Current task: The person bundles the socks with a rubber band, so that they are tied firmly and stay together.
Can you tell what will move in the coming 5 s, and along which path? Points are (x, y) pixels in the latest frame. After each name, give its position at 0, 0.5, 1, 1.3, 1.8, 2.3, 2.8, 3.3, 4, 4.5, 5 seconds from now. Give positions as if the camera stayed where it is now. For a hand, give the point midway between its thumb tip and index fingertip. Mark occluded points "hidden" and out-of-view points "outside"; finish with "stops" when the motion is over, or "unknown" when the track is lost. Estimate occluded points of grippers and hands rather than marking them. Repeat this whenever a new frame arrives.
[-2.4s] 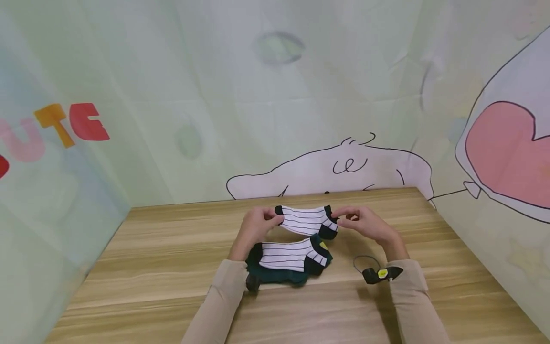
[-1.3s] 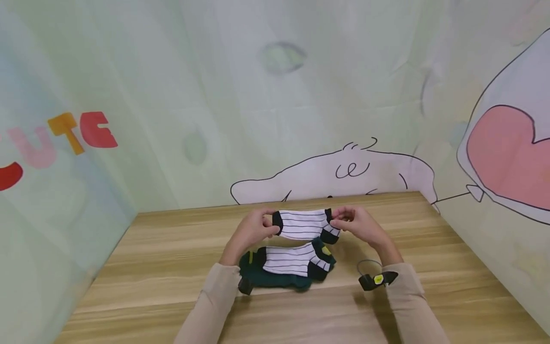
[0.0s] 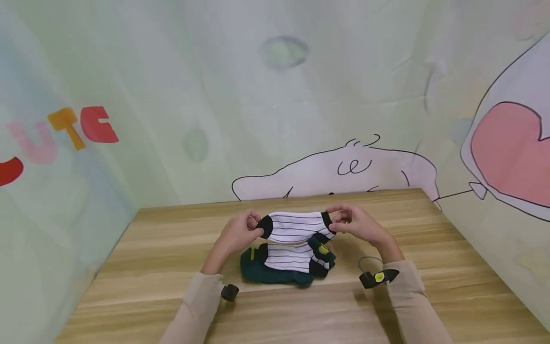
white striped sock with black toe and heel: (297, 226) (295, 223) (294, 220) (294, 220) (293, 231) (293, 241) (292, 246) (292, 250) stops
left hand: (252, 225) (251, 224) (251, 221) (250, 220) (246, 228) (244, 235) (244, 241) (245, 246) (247, 245) stops
right hand: (317, 218) (315, 215) (316, 211) (316, 210) (312, 218) (309, 227) (308, 233) (309, 236) (310, 240) (309, 242) (311, 247)

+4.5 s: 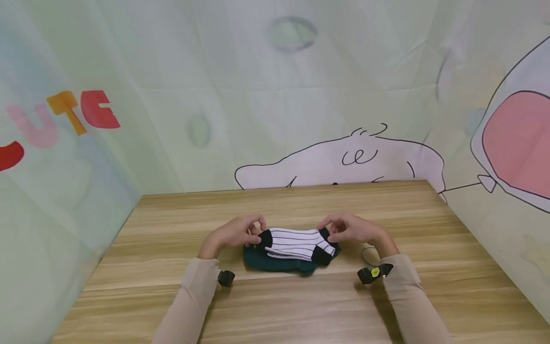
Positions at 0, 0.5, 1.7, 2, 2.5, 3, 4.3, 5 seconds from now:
white striped sock with black toe and heel: (296, 242) (296, 243) (294, 244) (291, 245) (282, 244) (272, 245) stops
stack of dark green and striped socks: (290, 258) (290, 258) (288, 259) (285, 260) (276, 260) (266, 259) stops
left hand: (252, 235) (252, 238) (251, 241) (249, 242) (239, 240) (230, 239) (235, 238) (250, 236)
right hand: (312, 233) (313, 238) (311, 240) (309, 240) (299, 238) (290, 241) (290, 241) (294, 240)

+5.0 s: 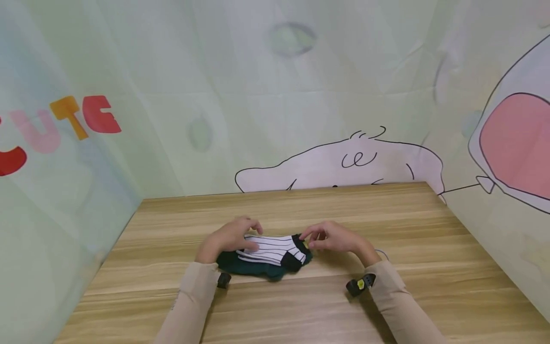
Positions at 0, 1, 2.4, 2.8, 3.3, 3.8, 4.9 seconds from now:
white striped sock with black toe and heel: (270, 248) (274, 249) (272, 249) (271, 248) (271, 250) (268, 251) (266, 259)
thin blue rubber band: (377, 258) (377, 258) (377, 258) (377, 258) (372, 256) (370, 259) (355, 251)
left hand: (251, 239) (271, 237) (282, 234) (281, 234) (280, 239) (279, 243) (277, 246)
right hand: (295, 242) (313, 237) (349, 244) (354, 249) (352, 253) (349, 253) (341, 241)

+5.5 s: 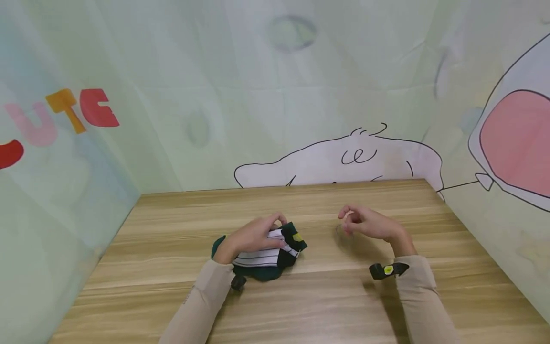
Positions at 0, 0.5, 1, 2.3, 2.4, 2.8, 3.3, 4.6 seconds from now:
white striped sock with black toe and heel: (265, 252) (266, 248) (265, 243) (258, 234) (257, 234) (260, 233) (261, 232) (264, 226)
stack of dark green and striped socks: (261, 260) (266, 253) (265, 247) (260, 239) (259, 238) (262, 236) (264, 236) (267, 231)
thin blue rubber band: (345, 231) (340, 227) (334, 223) (312, 207) (310, 206) (309, 193) (318, 181) (292, 201)
left hand: (277, 234) (275, 228) (273, 222) (261, 200) (260, 200) (261, 199) (262, 197) (256, 191)
right hand: (331, 222) (324, 214) (322, 205) (300, 190) (297, 190) (298, 193) (304, 176) (276, 195)

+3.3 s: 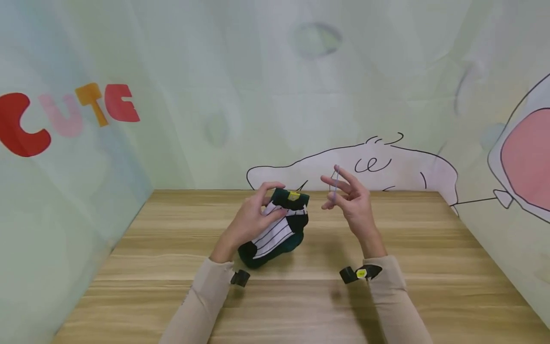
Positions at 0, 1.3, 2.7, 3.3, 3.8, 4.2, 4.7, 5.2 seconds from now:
white striped sock with black toe and heel: (273, 234) (277, 229) (277, 246) (276, 248) (277, 245) (278, 240) (281, 233) (283, 233)
stack of dark green and striped socks: (276, 238) (280, 233) (280, 247) (281, 249) (281, 248) (281, 243) (284, 237) (285, 237)
thin blue rubber band: (333, 186) (306, 205) (292, 217) (291, 222) (287, 215) stops
left hand: (276, 199) (271, 192) (285, 209) (283, 215) (277, 212) stops
right hand: (319, 181) (290, 198) (278, 217) (277, 219) (279, 212) (281, 207) (286, 201) (285, 202)

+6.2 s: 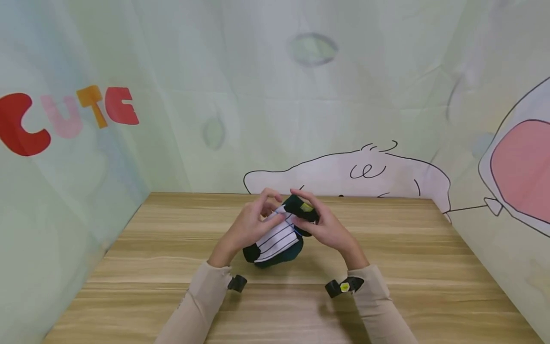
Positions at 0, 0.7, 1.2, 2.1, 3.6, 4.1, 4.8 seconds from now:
white striped sock with black toe and heel: (277, 236) (273, 234) (271, 234) (266, 229) (254, 209) (255, 208) (261, 208)
stack of dark green and striped socks: (279, 239) (275, 238) (274, 237) (269, 233) (257, 213) (259, 211) (264, 210)
thin blue rubber band: (286, 218) (284, 222) (283, 223) (291, 223) (287, 215) (289, 207) (302, 196)
left hand: (273, 208) (270, 212) (273, 209) (265, 204) (243, 184) (242, 182) (248, 187)
right hand: (283, 205) (283, 206) (282, 211) (293, 221) (297, 236) (315, 214) (314, 184)

